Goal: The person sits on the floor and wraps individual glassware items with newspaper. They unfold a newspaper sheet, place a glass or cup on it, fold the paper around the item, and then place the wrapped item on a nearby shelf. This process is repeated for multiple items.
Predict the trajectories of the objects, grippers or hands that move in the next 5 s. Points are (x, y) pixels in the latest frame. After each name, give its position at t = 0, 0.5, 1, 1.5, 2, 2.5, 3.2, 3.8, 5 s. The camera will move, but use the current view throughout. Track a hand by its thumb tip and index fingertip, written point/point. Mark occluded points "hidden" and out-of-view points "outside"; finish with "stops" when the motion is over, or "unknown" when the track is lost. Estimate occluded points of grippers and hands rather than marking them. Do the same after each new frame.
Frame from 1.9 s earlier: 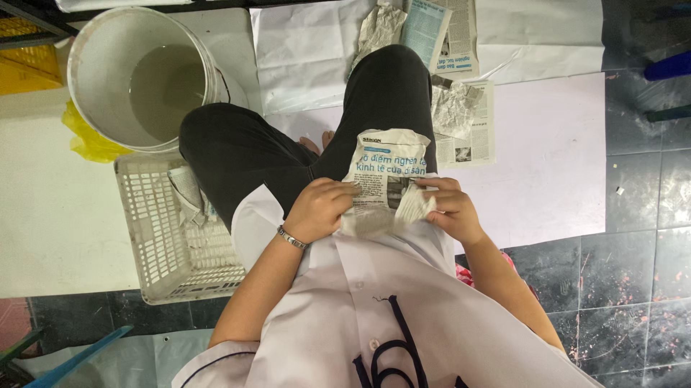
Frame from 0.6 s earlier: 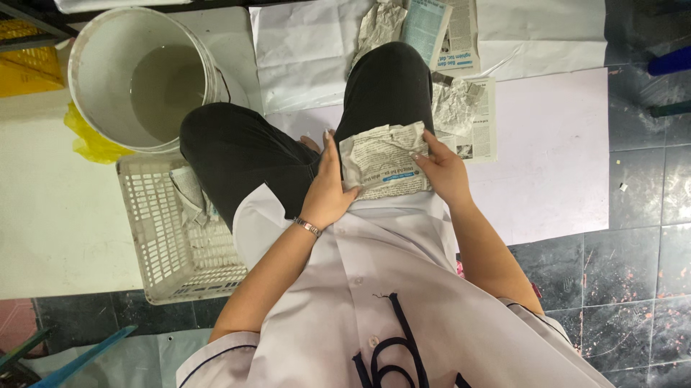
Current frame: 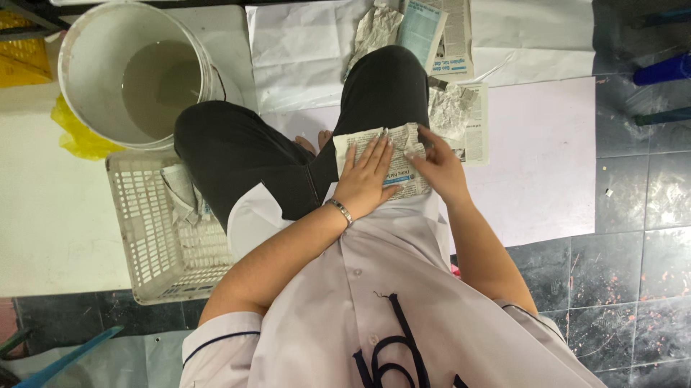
newspaper sheet with blue headline: (381, 162) (379, 161) (410, 149) (392, 182) (393, 168) (387, 170) (384, 172) (377, 186) outside
left hand: (399, 189)/(390, 145) (398, 191)/(395, 148) (387, 206)/(402, 158) (358, 206)/(382, 187) (369, 191)/(363, 193) (360, 162)/(350, 170) (360, 169)/(358, 144) (344, 179)/(342, 159) (342, 206)/(355, 202)
right hand: (410, 158)/(422, 129) (407, 143)/(428, 120) (430, 175)/(457, 157) (431, 207)/(448, 169) (420, 179)/(419, 172) (413, 165)/(423, 181) (380, 196)/(382, 161) (415, 196)/(396, 187) outside

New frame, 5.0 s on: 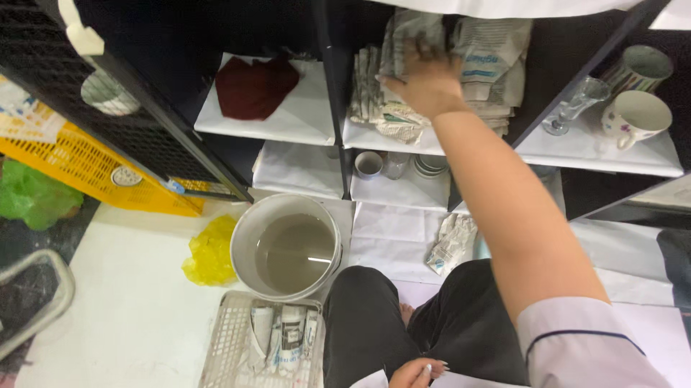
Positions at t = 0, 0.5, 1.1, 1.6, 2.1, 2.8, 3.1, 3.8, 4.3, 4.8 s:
newspaper sheet with blue headline: (417, 45) (387, 90) hidden hidden hidden hidden hidden hidden hidden hidden
torn newspaper sheet with blue headline and photo: (310, 332) (310, 332) (310, 332) (310, 332) (311, 321) (299, 330) (302, 332) (430, 325) (420, 335) (436, 347)
left hand: (429, 362)/(441, 362) (411, 360)/(426, 355) (266, 370)/(273, 369) (292, 337)/(294, 320) (297, 330)/(300, 325) (290, 346)/(281, 336) (300, 344)/(279, 334) (433, 347)/(423, 307) (416, 335)/(434, 316) (430, 351)/(430, 320)
right hand: (385, 78)/(412, 32) (400, 173)/(418, 117) (341, 345)/(326, 336) (310, 364)/(296, 358) (316, 373)/(303, 367) (319, 375)/(305, 364) (360, 372)/(346, 345) (454, 358)/(448, 334) (458, 354)/(447, 336) (463, 373)/(463, 324)

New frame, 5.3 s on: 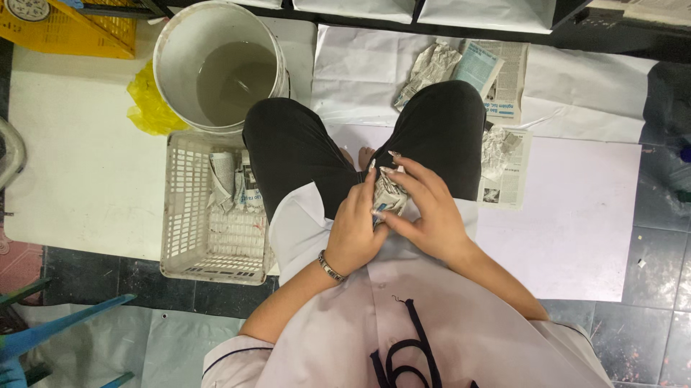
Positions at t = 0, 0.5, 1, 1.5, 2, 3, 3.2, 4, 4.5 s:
torn newspaper sheet with blue headline and photo: (387, 196) (393, 202) (394, 207) (394, 203) (395, 188) (382, 161) (388, 165) (383, 188) (422, 201)
small clear stemmed glass: hidden hidden hidden hidden hidden hidden hidden (358, 183) (364, 200)
left hand: (387, 220)/(371, 168) (387, 220)/(381, 181) (388, 227)/(386, 186) (389, 222)/(384, 180) (379, 210)/(378, 175) (381, 191)/(361, 163) (386, 193)/(368, 166) (365, 194)/(368, 168) (363, 193)/(376, 171)
right hand: (386, 216)/(393, 174) (407, 206)/(408, 177) (405, 208)/(402, 172) (424, 179)/(409, 174) (415, 179)/(396, 155) (396, 182)/(400, 152) (402, 171)/(389, 163) (415, 180)/(412, 177) (489, 177)/(480, 178)

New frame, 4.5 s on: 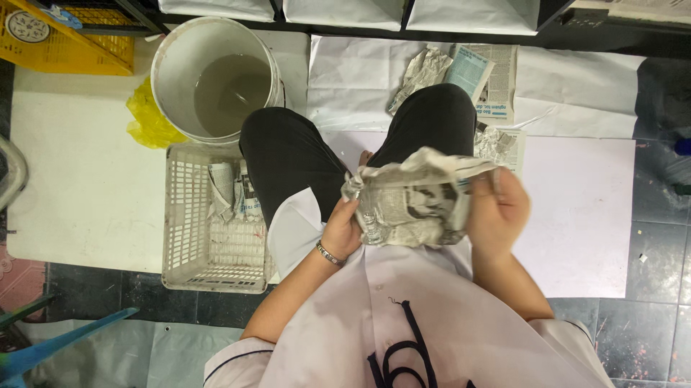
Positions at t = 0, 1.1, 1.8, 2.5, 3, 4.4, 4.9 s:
torn newspaper sheet with blue headline and photo: (416, 200) (420, 201) (406, 202) (393, 203) (395, 203) (392, 205) (430, 186)
small clear stemmed glass: (358, 203) (253, 82) outside outside outside outside hidden
left hand: (357, 196)/(370, 173) (264, 74)/(252, 77) outside outside outside (533, 38)/outside (420, 166)/(412, 156)
right hand: (478, 174)/(470, 175) (483, 168)/(470, 167) (464, 171)/(456, 173) (449, 177)/(444, 180) (450, 182)/(444, 182) (450, 176)/(446, 187) (466, 139)/(480, 121)

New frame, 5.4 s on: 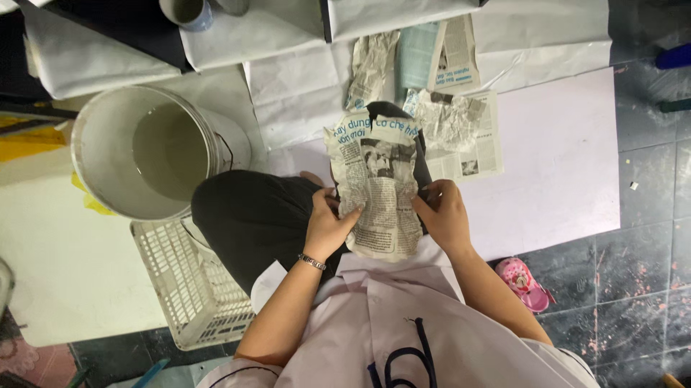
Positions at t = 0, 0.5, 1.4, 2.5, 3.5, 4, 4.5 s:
torn newspaper sheet with blue headline and photo: (377, 185) (391, 181) (386, 175) (395, 196) (393, 202) (408, 203) (399, 200)
left hand: (357, 209)/(331, 192) (349, 199)/(344, 188) (338, 199)/(337, 210) (352, 190)/(343, 204) (361, 199)/(345, 180) (350, 149)/(348, 165) (349, 142)/(341, 159)
right hand: (414, 201)/(432, 192) (407, 215)/(418, 214) (425, 219)/(423, 209) (443, 216)/(448, 196) (431, 171)/(441, 141) (442, 137)/(439, 140) (438, 136)/(435, 141)

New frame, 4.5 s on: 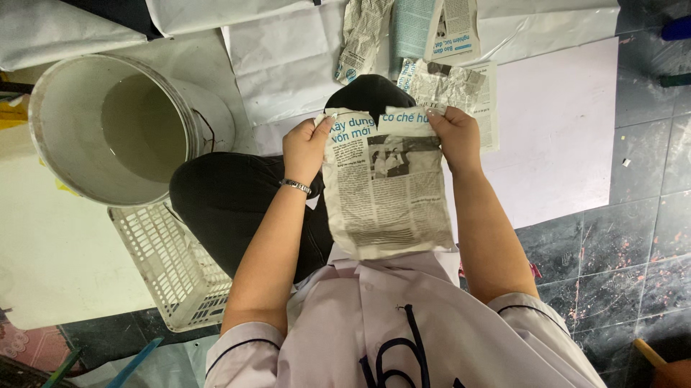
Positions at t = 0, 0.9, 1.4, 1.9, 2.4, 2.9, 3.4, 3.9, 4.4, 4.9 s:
torn newspaper sheet with blue headline and photo: (387, 183) (377, 168) (384, 156) (379, 144) stops
left hand: (332, 119)/(324, 137) (331, 211)/(360, 196) (334, 165)/(333, 184) (327, 147)/(330, 179) (333, 151)/(327, 175) (368, 164)/(366, 144) (396, 176)/(396, 144) (393, 181)/(363, 128) (391, 185)/(352, 127) (392, 184)/(351, 126)
right hand: (430, 113)/(427, 117) (432, 211)/(414, 201) (432, 152)/(432, 158) (431, 145)/(434, 124) (431, 148)/(443, 125) (429, 148)/(440, 128) (432, 146)/(441, 129) (386, 172)/(387, 141) (409, 154)/(414, 123) (396, 139)/(398, 109)

